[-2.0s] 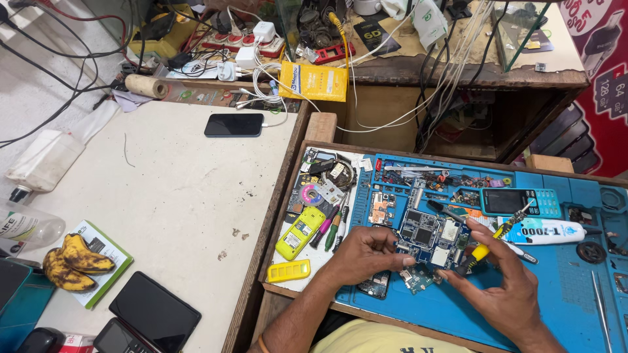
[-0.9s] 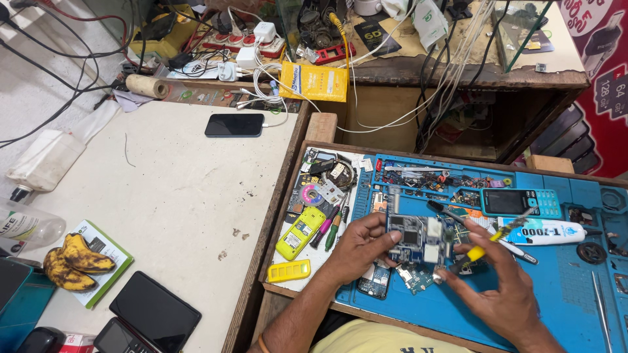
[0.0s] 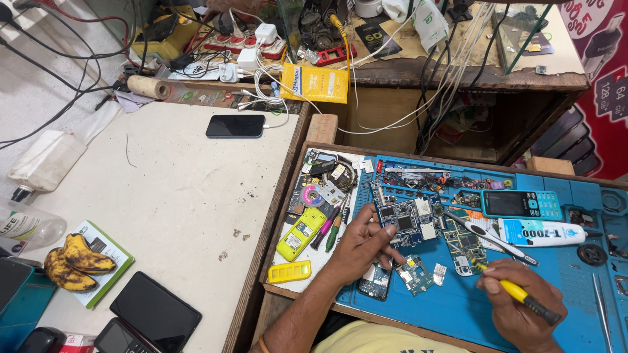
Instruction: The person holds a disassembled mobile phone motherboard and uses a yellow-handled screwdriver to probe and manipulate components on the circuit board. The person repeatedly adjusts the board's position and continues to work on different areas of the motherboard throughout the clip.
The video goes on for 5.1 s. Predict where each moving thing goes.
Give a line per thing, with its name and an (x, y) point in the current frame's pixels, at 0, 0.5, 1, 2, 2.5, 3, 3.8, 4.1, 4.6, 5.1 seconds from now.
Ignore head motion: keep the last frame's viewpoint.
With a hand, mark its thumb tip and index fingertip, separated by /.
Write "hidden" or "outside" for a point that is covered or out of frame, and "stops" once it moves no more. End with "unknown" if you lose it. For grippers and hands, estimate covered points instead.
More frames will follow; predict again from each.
blue circuit board: (408, 224) (413, 223) (416, 228) (413, 227) (413, 227) (421, 232) (413, 225) (411, 224) (419, 230) (422, 231)
yellow and black screwdriver: (504, 284) (465, 277) (444, 275) (448, 275) (458, 270) (458, 271) (457, 267) (454, 271) (459, 269) (453, 272)
left hand: (391, 229)/(393, 207) (396, 237)/(396, 208) (400, 242)/(407, 226) (393, 233)/(400, 215) (393, 235)/(399, 216) (401, 244)/(408, 226) (394, 235)/(400, 215) (393, 234)/(398, 215) (398, 240)/(404, 218) (402, 242)/(408, 223)
right hand: (488, 276)/(492, 269) (456, 283)/(454, 259) (435, 280)/(434, 253) (443, 283)/(438, 259) (453, 276)/(450, 254) (452, 278)/(449, 255) (453, 276)/(451, 253) (449, 280)/(445, 257) (455, 276)/(454, 253) (446, 279)/(445, 255)

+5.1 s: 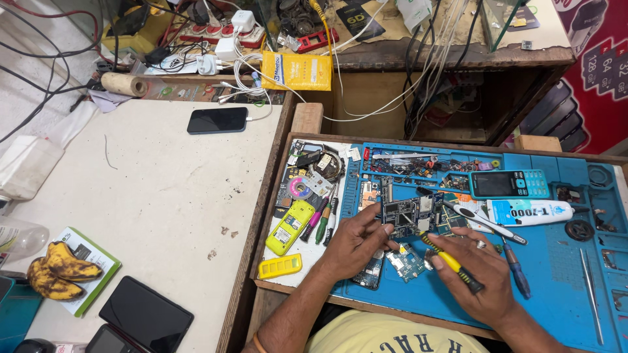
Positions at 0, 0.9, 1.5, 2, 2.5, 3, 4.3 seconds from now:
blue circuit board: (409, 215) (404, 212) (398, 208) (402, 214) (407, 216) (405, 213) (401, 214)
yellow and black screwdriver: (442, 254) (423, 264) (431, 258) (440, 258) (434, 259) (429, 263) (439, 256)
left hand: (390, 228)/(395, 208) (387, 224)/(392, 201) (380, 218)/(383, 198) (381, 222)/(387, 200) (390, 229)/(395, 204) (386, 224)/(389, 198) (379, 217)/(377, 195)
right hand: (435, 261)/(433, 238) (420, 268)/(414, 247) (428, 264)/(424, 241) (432, 262)/(430, 236) (428, 265)/(426, 239) (424, 268)/(419, 244) (433, 261)/(430, 237)

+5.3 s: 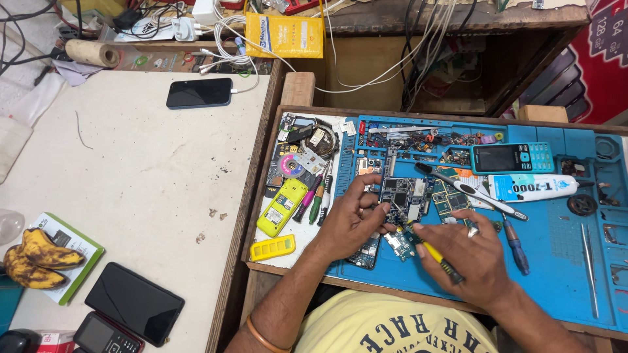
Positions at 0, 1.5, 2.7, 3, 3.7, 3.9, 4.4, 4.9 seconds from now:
yellow and black screwdriver: (426, 245) (436, 237) (444, 232) (433, 241) (424, 247) (429, 243) (437, 237) (452, 231)
left hand: (385, 207)/(382, 181) (376, 197)/(374, 175) (386, 209)/(385, 181) (385, 208)/(384, 181) (379, 199)/(376, 176) (377, 199)/(374, 176) (379, 199)/(375, 175) (383, 205)/(382, 178)
right hand: (422, 247)/(416, 227) (429, 243)/(427, 219) (436, 238)/(432, 217) (425, 244)/(423, 221) (419, 250)/(413, 229) (423, 247)/(418, 225) (430, 243)/(428, 219) (443, 235)/(440, 216)

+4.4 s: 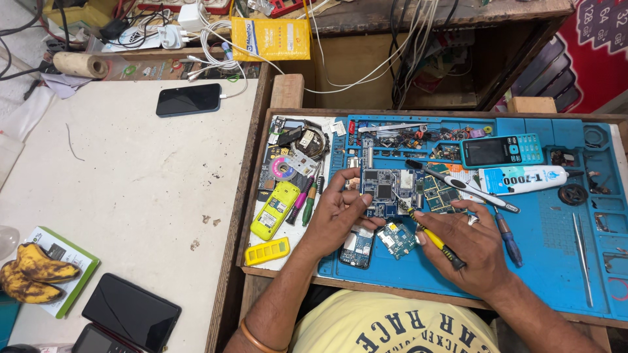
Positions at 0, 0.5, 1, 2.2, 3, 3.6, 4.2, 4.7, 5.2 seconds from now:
blue circuit board: (389, 191) (395, 195) (397, 197) (399, 200) (396, 198) (392, 191) (387, 189) (391, 192) (399, 199)
yellow and black screwdriver: (428, 232) (441, 226) (445, 227) (446, 227) (421, 241) (411, 248) (425, 235) (435, 230) (449, 228)
left hand: (369, 197)/(365, 174) (373, 203)/(371, 176) (375, 206)/(374, 180) (376, 207)/(377, 180) (376, 205)/(373, 177) (372, 202)/(367, 174) (366, 195)/(363, 173) (370, 200)/(366, 173) (376, 205)/(375, 179)
right hand: (421, 238)/(418, 215) (433, 231)/(430, 212) (437, 230)/(433, 214) (437, 232)/(433, 213) (415, 243)/(409, 222) (406, 248)/(400, 230) (420, 240)/(415, 217) (426, 236)/(424, 215) (440, 230)/(436, 213)

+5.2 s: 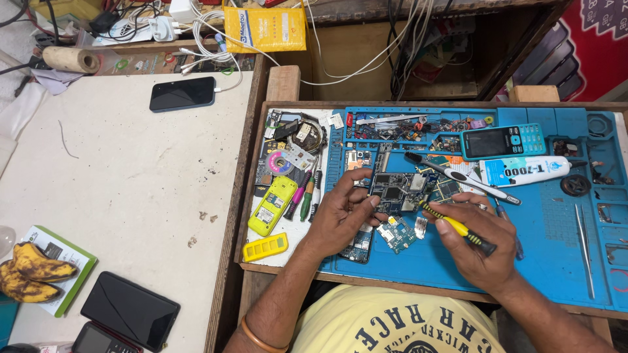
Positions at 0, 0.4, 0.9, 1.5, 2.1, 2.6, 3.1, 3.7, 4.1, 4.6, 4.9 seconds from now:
blue circuit board: (397, 193) (399, 195) (400, 196) (394, 189) (395, 187) (389, 183) (383, 180) (386, 184) (396, 188) stops
yellow and black screwdriver: (448, 222) (443, 221) (453, 213) (433, 225) (415, 237) (412, 235) (423, 225) (423, 228) (423, 228) (437, 222) (438, 221)
left hand: (374, 199)/(373, 173) (376, 202)/(376, 175) (375, 201)/(376, 175) (373, 198)/(369, 168) (376, 200)/(371, 170) (368, 192)/(364, 166) (362, 186)/(358, 164) (365, 192)/(361, 167) (375, 202)/(371, 172) stops
right hand: (439, 223)/(435, 206) (435, 226)/(429, 208) (446, 216)/(435, 202) (426, 231)/(423, 210) (409, 237)/(402, 219) (405, 240)/(400, 219) (419, 233)/(414, 212) (418, 233)/(415, 210) (418, 234)/(415, 212) (429, 227)/(426, 208) (431, 226)/(427, 206)

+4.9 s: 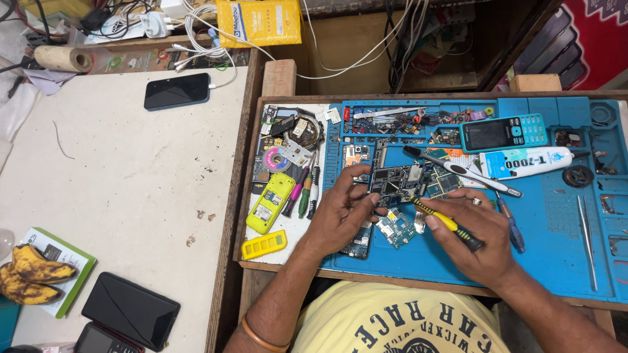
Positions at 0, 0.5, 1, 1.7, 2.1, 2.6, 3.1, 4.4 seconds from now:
blue circuit board: (396, 185) (392, 183) (392, 182) (381, 175) (383, 178) (380, 177) (379, 176) (394, 186)
yellow and black screwdriver: (439, 216) (449, 204) (419, 224) (410, 232) (412, 228) (431, 216) (420, 225) (453, 203)
left hand: (374, 197)/(372, 170) (371, 194)/(368, 165) (373, 194)/(366, 165) (364, 187)/(356, 162) (364, 188)/(356, 160) (360, 184)/(352, 156) (359, 183)/(352, 157) (373, 195)/(367, 164)
right hand: (431, 222)/(427, 201) (444, 207)/(436, 190) (413, 229)/(410, 208) (405, 234)/(398, 217) (407, 236)/(402, 216) (423, 220)/(419, 206) (414, 230)/(410, 212) (443, 205)/(433, 191)

